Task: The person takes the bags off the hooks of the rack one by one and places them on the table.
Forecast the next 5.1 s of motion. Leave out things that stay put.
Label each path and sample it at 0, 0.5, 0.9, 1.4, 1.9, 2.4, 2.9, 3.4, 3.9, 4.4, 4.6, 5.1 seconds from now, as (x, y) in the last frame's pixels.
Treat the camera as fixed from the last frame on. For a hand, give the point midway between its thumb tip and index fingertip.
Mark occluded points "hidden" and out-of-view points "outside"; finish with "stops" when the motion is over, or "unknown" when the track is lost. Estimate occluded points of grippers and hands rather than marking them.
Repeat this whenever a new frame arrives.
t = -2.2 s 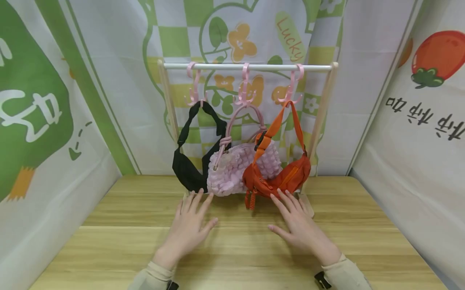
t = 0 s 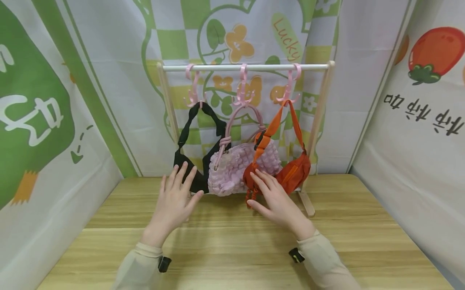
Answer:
left hand: (194, 179) (191, 172) (190, 166) (189, 158) unknown
right hand: (243, 187) (238, 181) (236, 176) (232, 168) (227, 160) (222, 151) (219, 143) (215, 135) (213, 130) (210, 126) (209, 125) (207, 122)

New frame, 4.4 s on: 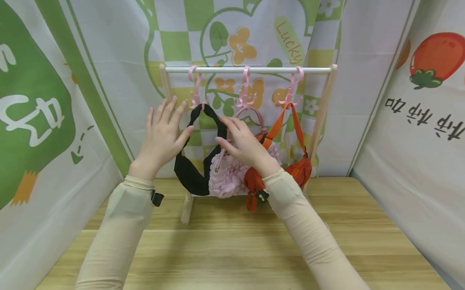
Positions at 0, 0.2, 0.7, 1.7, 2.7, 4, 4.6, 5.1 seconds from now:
right hand: (212, 128) (212, 127) (210, 124) (206, 116) (204, 113) (207, 111) stops

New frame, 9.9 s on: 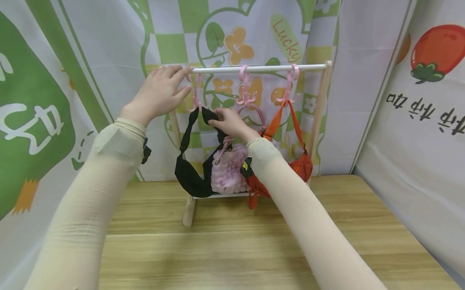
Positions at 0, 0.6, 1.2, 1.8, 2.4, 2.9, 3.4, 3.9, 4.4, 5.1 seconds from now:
right hand: (204, 119) (204, 120) (204, 118) (204, 117) (204, 116) (204, 115) (204, 112) (204, 111) stops

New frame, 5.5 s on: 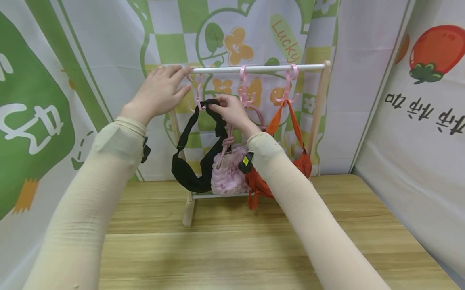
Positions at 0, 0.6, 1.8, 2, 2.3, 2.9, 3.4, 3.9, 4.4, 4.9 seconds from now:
black shoulder bag: (188, 176) (188, 176) (188, 176) (188, 176) (188, 171) (188, 171) (188, 170) stops
right hand: (204, 107) (205, 104) (205, 100) (206, 99) (206, 97) (206, 95) (205, 94) (205, 93) (206, 91) (206, 89)

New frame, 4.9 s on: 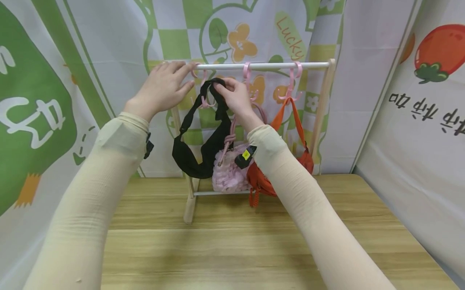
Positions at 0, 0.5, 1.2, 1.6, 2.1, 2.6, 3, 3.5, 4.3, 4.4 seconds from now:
black shoulder bag: (190, 164) (190, 163) (190, 160) (190, 160) (191, 162) (192, 166) (192, 172) (191, 177) (190, 187) (190, 188)
right hand: (209, 86) (207, 84) (208, 80) (211, 80) (209, 79) (209, 83) (207, 89) (203, 93) (198, 102) (198, 103)

